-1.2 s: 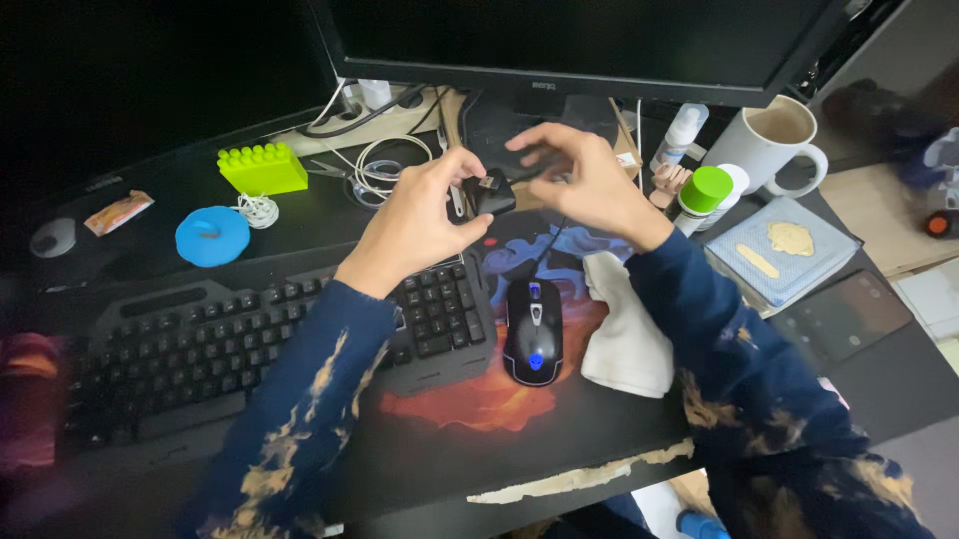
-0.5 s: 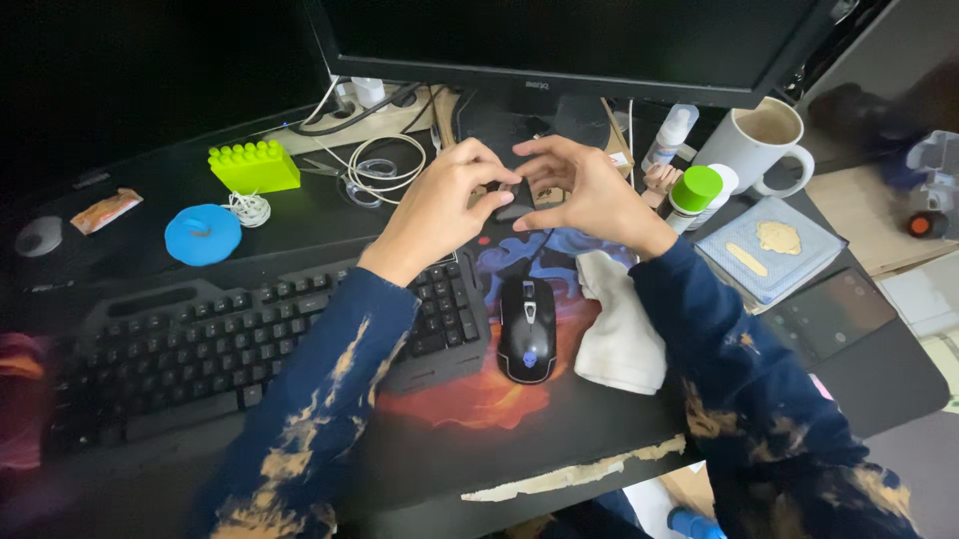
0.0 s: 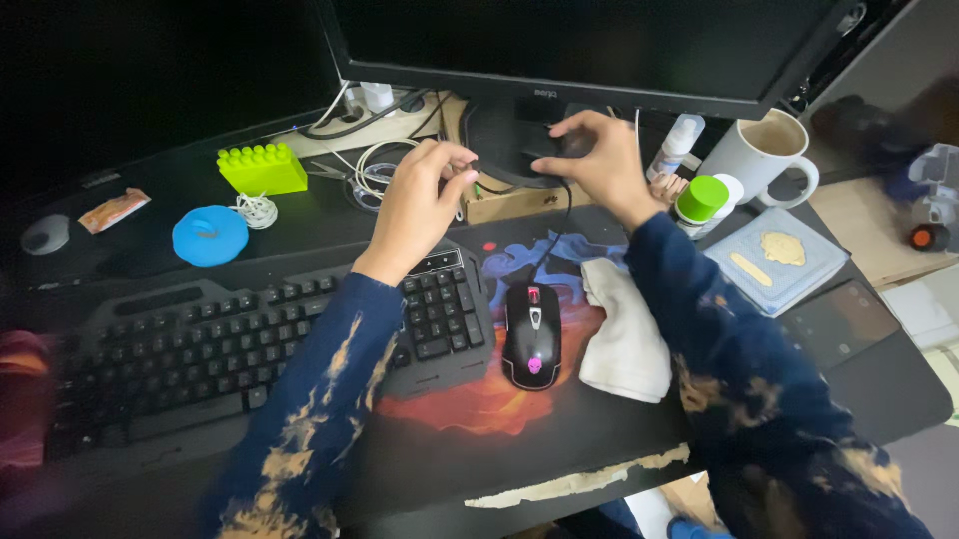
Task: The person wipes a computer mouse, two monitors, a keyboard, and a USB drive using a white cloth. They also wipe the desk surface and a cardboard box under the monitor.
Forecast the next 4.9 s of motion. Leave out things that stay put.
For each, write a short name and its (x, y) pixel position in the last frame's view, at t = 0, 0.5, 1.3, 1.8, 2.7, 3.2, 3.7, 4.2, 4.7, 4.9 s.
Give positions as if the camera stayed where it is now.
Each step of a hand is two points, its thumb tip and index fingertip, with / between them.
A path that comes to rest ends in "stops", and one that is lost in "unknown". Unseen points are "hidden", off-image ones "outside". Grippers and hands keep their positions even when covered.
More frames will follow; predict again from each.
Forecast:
black wired gaming mouse: (533, 335) (533, 335) (533, 335) (533, 335) (544, 339) (533, 301) (491, 253) (467, 247) (463, 248) (454, 251)
white cloth: (625, 338) (625, 338) (625, 338) (625, 338) (607, 316) (625, 266) (582, 285) (540, 285) (507, 237) (515, 290)
small black USB hub: (548, 154) (518, 137) stops
small USB drive: (470, 166) (433, 170) (539, 146) (544, 140) (544, 152) stops
left hand: (474, 175)/(470, 159) (446, 182)/(442, 162) (534, 164)/(521, 128) (478, 182)/(476, 165) (569, 321)/(520, 292) (557, 302)/(504, 270) (500, 251)/(468, 225) (480, 242)/(450, 218) (476, 243)/(445, 220) (469, 245)/(438, 221)
right hand: (541, 167)/(556, 135) (511, 156)/(525, 124) (559, 148)/(554, 141) (548, 135)/(551, 130) (596, 331)/(618, 298) (629, 265)/(642, 227) (612, 280)/(577, 273) (568, 291)/(545, 283) (529, 257)/(500, 239) (557, 297)/(525, 301)

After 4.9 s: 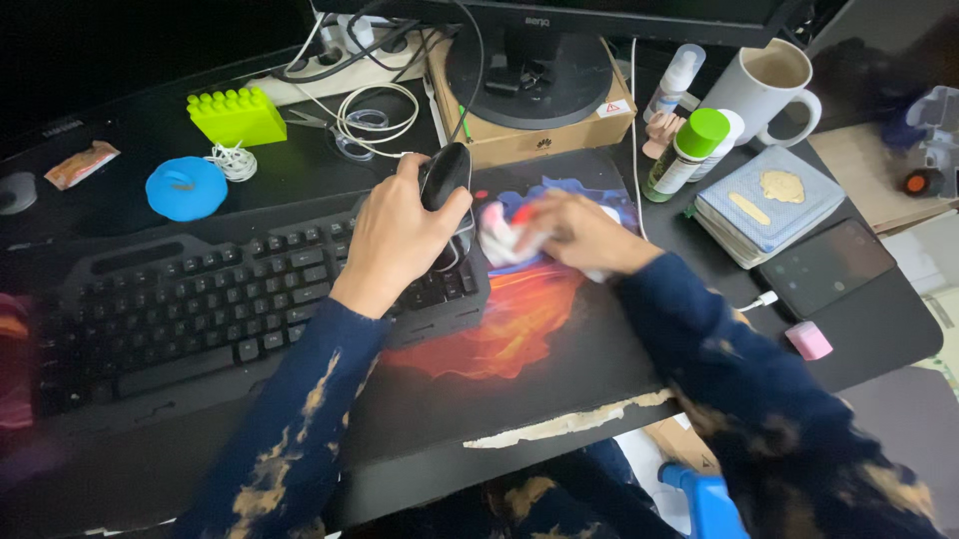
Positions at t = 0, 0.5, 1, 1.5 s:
black wired gaming mouse: (448, 193) (476, 192) (492, 199) (503, 197)
white cloth: (514, 237) (534, 189) (582, 340) (586, 171)
left hand: (463, 192)/(430, 167) (488, 189)/(455, 166) (505, 200)/(467, 173) (515, 197)/(476, 169)
right hand: (556, 247)/(523, 252) (564, 212)/(535, 176) (609, 336)/(582, 352) (632, 182)/(605, 140)

